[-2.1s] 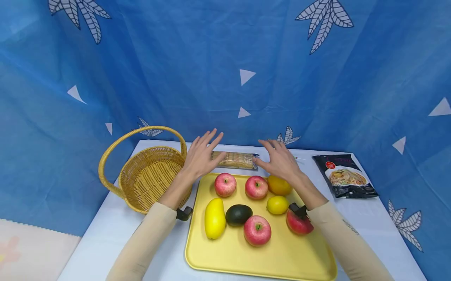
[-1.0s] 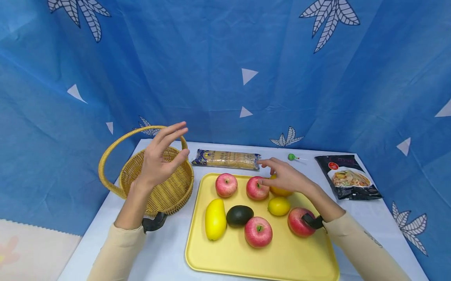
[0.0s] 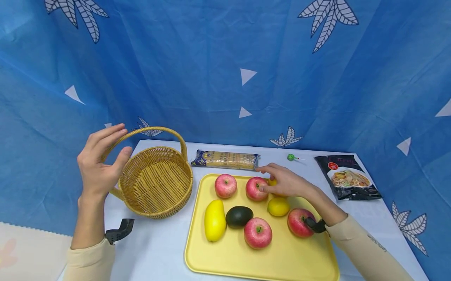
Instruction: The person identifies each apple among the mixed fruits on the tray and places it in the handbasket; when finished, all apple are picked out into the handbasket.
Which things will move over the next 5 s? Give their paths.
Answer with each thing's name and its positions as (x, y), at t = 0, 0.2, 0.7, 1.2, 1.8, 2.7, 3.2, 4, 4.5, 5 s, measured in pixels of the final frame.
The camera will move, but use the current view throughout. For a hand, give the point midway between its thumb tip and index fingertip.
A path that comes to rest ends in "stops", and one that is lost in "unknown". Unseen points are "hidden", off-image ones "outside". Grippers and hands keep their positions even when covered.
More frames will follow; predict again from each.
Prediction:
left hand: (125, 138) (122, 140) (119, 144) (115, 147) (112, 148) (104, 153) stops
right hand: (257, 181) (256, 183) (255, 186) (251, 192) (248, 194) (245, 196) (245, 197) (245, 196) (245, 193) (246, 191)

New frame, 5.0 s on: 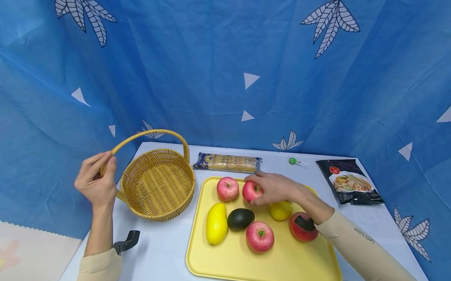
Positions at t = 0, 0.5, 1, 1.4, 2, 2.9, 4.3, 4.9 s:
small red apple: (253, 192) (250, 188) (244, 187) (238, 185) (222, 181) (202, 178) (181, 180) (172, 184)
right hand: (248, 194) (244, 191) (239, 190) (231, 187) (215, 182) (194, 180) (172, 183) (163, 185)

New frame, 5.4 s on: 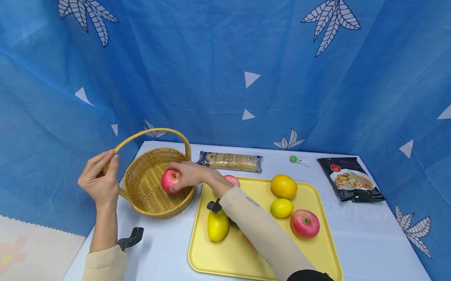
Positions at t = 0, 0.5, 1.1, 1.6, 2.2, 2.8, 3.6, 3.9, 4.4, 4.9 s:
small red apple: (172, 180) (170, 177) (169, 173) stops
right hand: (165, 182) (163, 179) (160, 173) (160, 172) (161, 172) (162, 171) (165, 170) (165, 170) (169, 176) (173, 191)

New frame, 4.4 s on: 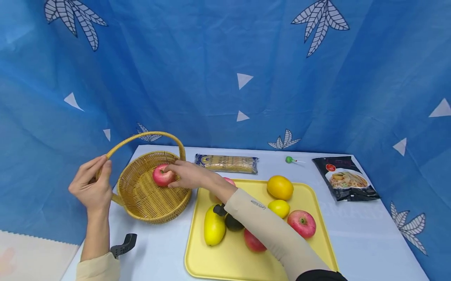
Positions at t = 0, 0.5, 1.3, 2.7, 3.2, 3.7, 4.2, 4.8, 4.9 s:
right hand: (163, 181) (167, 196) (219, 205) (251, 219) (255, 238) (254, 243) (253, 245) stops

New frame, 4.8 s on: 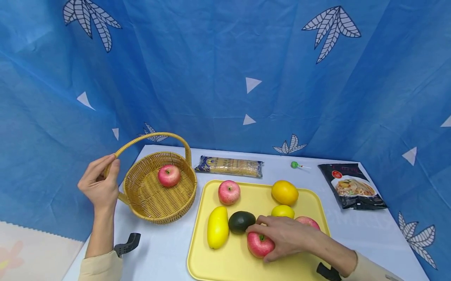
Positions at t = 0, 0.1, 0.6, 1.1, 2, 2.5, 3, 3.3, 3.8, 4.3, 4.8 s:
large red apple: (261, 243) (261, 243) (261, 244) (261, 243) (258, 243) (255, 241) (251, 240) (249, 239) (245, 236) (240, 232) (233, 228)
right hand: (254, 251) (254, 251) (254, 251) (254, 251) (250, 248) (247, 247) (243, 247) (241, 246) (236, 243) (231, 239) (226, 236)

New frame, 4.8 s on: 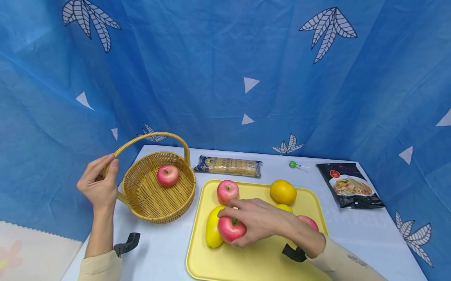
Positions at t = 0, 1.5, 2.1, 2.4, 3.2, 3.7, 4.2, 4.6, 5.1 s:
large red apple: (232, 227) (213, 214) (204, 212) (199, 210) (190, 200) (188, 196) (186, 192) (183, 190) (174, 191)
right hand: (224, 234) (205, 219) (195, 217) (190, 216) (181, 205) (179, 199) (177, 195) (174, 193) (164, 192)

